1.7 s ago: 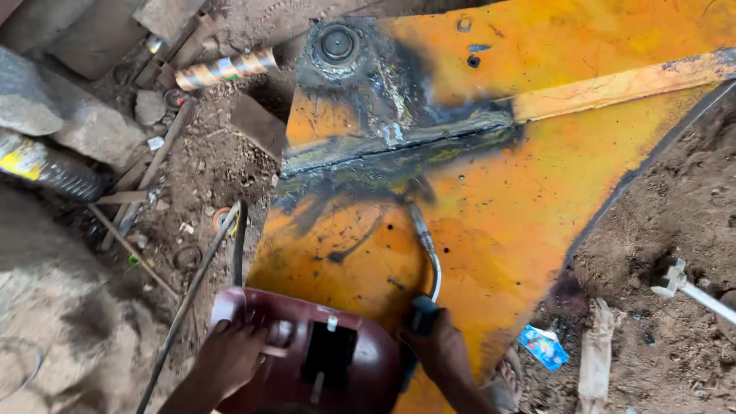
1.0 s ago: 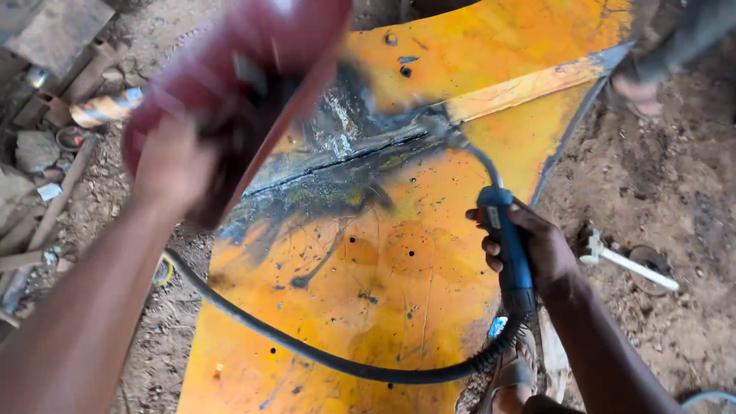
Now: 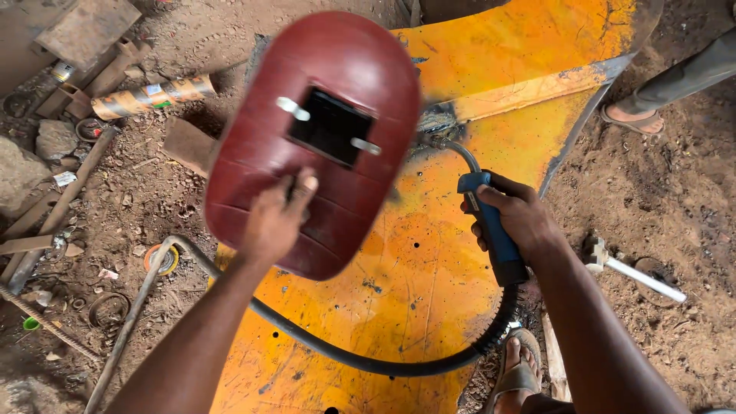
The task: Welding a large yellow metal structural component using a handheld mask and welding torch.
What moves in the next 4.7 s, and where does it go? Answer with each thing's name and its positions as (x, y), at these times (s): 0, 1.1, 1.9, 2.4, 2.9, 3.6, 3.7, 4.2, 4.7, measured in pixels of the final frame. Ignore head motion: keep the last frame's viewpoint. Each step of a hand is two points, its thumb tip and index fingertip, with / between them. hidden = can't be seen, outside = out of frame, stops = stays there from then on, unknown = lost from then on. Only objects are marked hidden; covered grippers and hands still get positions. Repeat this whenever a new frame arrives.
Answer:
maroon handheld welding mask: (314, 145) (355, 131) (293, 123) outside (242, 37) (172, 15) outside outside (218, 5)
blue welding torch with black cable: (481, 198) (477, 183) (501, 192) (496, 191) (524, 200) (548, 155) (537, 156) (509, 198) (476, 160)
left hand: (311, 178)/(295, 181) (355, 159)/(354, 177) (298, 137)/(314, 167) outside/(254, 7) outside (189, 19)/(201, 56) outside/(176, 33) outside/(168, 8) (243, 36)/(236, 85)
right hand: (481, 189)/(470, 184) (481, 175)/(466, 172) (516, 181)/(492, 173) (494, 197)/(493, 171) (513, 196)/(520, 189) (567, 155)/(531, 141) (560, 162)/(519, 136) (514, 203)/(497, 182) (476, 146)/(459, 151)

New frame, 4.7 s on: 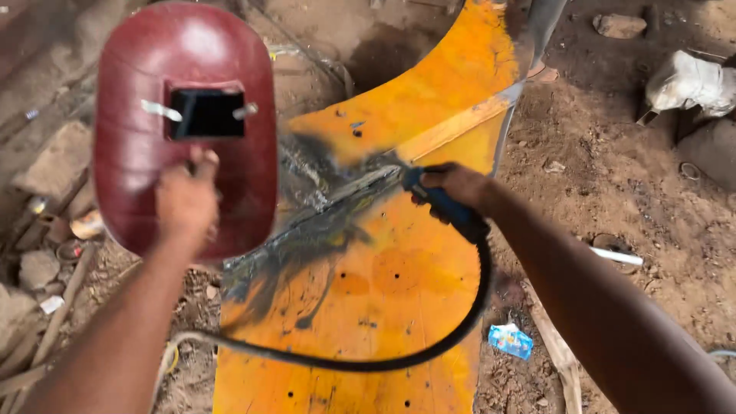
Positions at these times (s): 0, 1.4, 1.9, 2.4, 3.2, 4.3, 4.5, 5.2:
maroon handheld welding mask: (186, 132) (261, 184) (339, 210) (358, 214) stops
blue welding torch with black cable: (428, 190) (436, 190) (447, 200) (461, 218) stops
left hand: (211, 149)/(212, 187) (270, 201)/(274, 225) (336, 223)/(331, 243) (352, 230)/(338, 258) stops
right hand: (423, 179)/(412, 187) (434, 181)/(428, 186) (440, 184)/(429, 186) (433, 199)/(426, 199) (436, 196)/(429, 200) (429, 189)/(426, 200) (430, 192)/(428, 201) (433, 185)/(433, 196)

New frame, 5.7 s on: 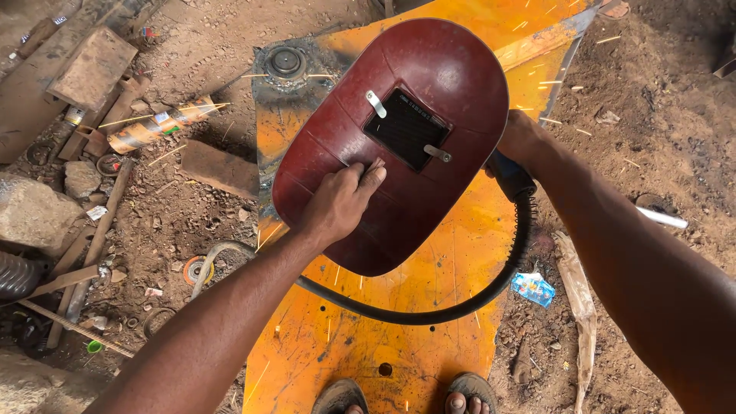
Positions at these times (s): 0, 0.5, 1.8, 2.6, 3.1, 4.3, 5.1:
maroon handheld welding mask: (391, 146) (392, 149) (403, 155) (403, 154) (405, 155) (403, 157) (399, 158)
blue welding torch with black cable: (499, 166) (500, 166) (512, 178) (511, 178) (515, 178) (515, 181) (509, 180)
left hand: (381, 167)/(366, 195) (381, 170)/(368, 201) (393, 172)/(378, 199) (393, 172)/(371, 204) (393, 175)/(373, 205) (390, 178)/(373, 210) (387, 180)/(368, 211)
right hand: (475, 130)/(472, 144) (480, 131)/(472, 140) (487, 133)/(480, 143) (477, 132)/(471, 138) (482, 138)/(478, 145) (476, 212)/(472, 214) (479, 142)/(475, 148)

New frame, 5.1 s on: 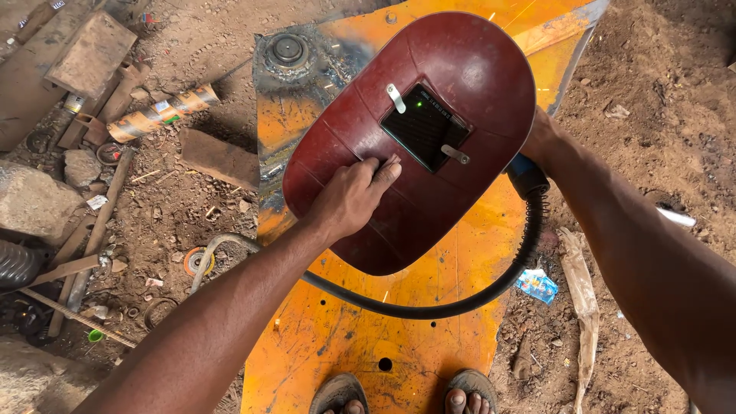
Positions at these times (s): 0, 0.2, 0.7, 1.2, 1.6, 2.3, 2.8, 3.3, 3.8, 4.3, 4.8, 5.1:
maroon handheld welding mask: (409, 143) (400, 133) (291, 98) (404, 141) (416, 143) (417, 143) (416, 142) (414, 139) (300, 20) (305, 37) (339, 68) (368, 69)
blue welding torch with black cable: (521, 169) (513, 150) (502, 124) (520, 161) (524, 170) (523, 170) (523, 170) (521, 167) (488, 121) (512, 108) (514, 106) (504, 108)
left hand: (396, 166)/(375, 196) (389, 149)/(378, 183) (295, 109)/(309, 143) (395, 155)/(384, 192) (406, 160)/(390, 196) (404, 161)/(388, 196) (404, 161)/(389, 195) (403, 157)/(391, 190) outside (317, 59)/(301, 79) (346, 89)/(329, 96) (370, 91)/(351, 97)
right hand: (492, 128)/(487, 135) (498, 127)/(493, 133) (501, 112)/(491, 120) (499, 114)/(492, 126) (492, 121)/(490, 132) (489, 121)/(487, 128) (489, 121)/(487, 130) (496, 120)/(488, 129) (498, 102)/(477, 113) (521, 91)/(507, 102) (518, 90)/(507, 101) (506, 93)/(493, 106)

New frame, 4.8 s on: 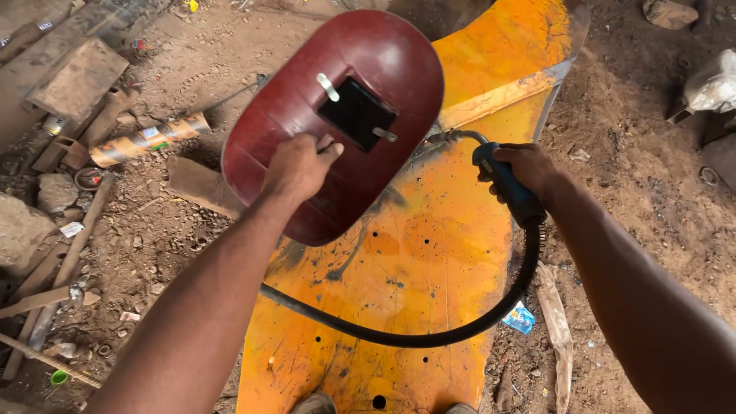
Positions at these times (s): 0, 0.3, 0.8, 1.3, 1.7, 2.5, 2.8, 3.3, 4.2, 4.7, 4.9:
maroon handheld welding mask: (333, 128) (361, 130) (397, 166) (406, 165) (407, 166) (406, 161) (406, 165) (403, 164) (358, 143) (416, 174) (409, 171)
blue welding torch with black cable: (493, 164) (485, 166) (507, 201) (512, 206) hidden hidden hidden hidden (487, 172) (510, 213) (507, 208)
left hand: (341, 147)/(323, 151) (364, 150)/(345, 153) (389, 183)/(365, 192) (397, 184)/(377, 190) (398, 185)/(376, 193) (397, 182)/(375, 189) (398, 185)/(375, 189) (397, 185)/(378, 187) (364, 159)/(343, 165) (410, 192)/(389, 199) (402, 191)/(385, 191)
right hand: (497, 150)/(487, 159) (487, 153)/(474, 164) (490, 151)/(482, 169) (484, 156)/(478, 172) unknown

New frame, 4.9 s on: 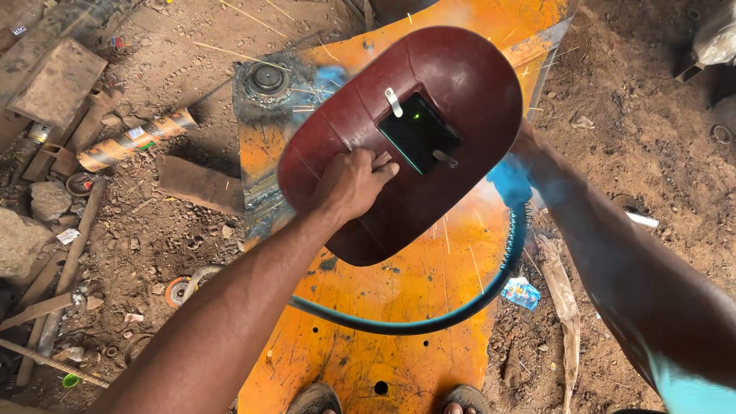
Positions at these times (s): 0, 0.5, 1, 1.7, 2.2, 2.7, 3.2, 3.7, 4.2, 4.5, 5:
maroon handheld welding mask: (400, 145) (400, 142) (398, 142) (296, 98) (333, 104) (358, 120) (407, 145) (395, 140) (263, 93) (265, 116) (326, 126)
blue welding torch with black cable: (506, 175) (506, 173) (507, 175) (485, 137) (484, 136) (484, 138) (506, 183) (503, 173) (486, 132) (474, 137) (465, 135)
left hand: (394, 167)/(378, 168) (394, 165)/(378, 166) (393, 164)/(376, 167) (312, 117)/(302, 132) (341, 127)/(327, 146) (360, 138)/(342, 143) (400, 165)/(380, 173) (389, 162)/(371, 168) (280, 113)/(258, 122) (279, 132)/(260, 150) (332, 143)/(312, 150)
right hand: (488, 139)/(480, 147) (486, 132)/(480, 140) (480, 128)/(478, 134) (487, 124)/(473, 129) (486, 124)/(473, 132) (486, 125)/(475, 130) (481, 123)/(475, 137) (484, 129)/(478, 140) (485, 120)/(476, 126) (477, 124)/(468, 133) (466, 122)/(454, 132)

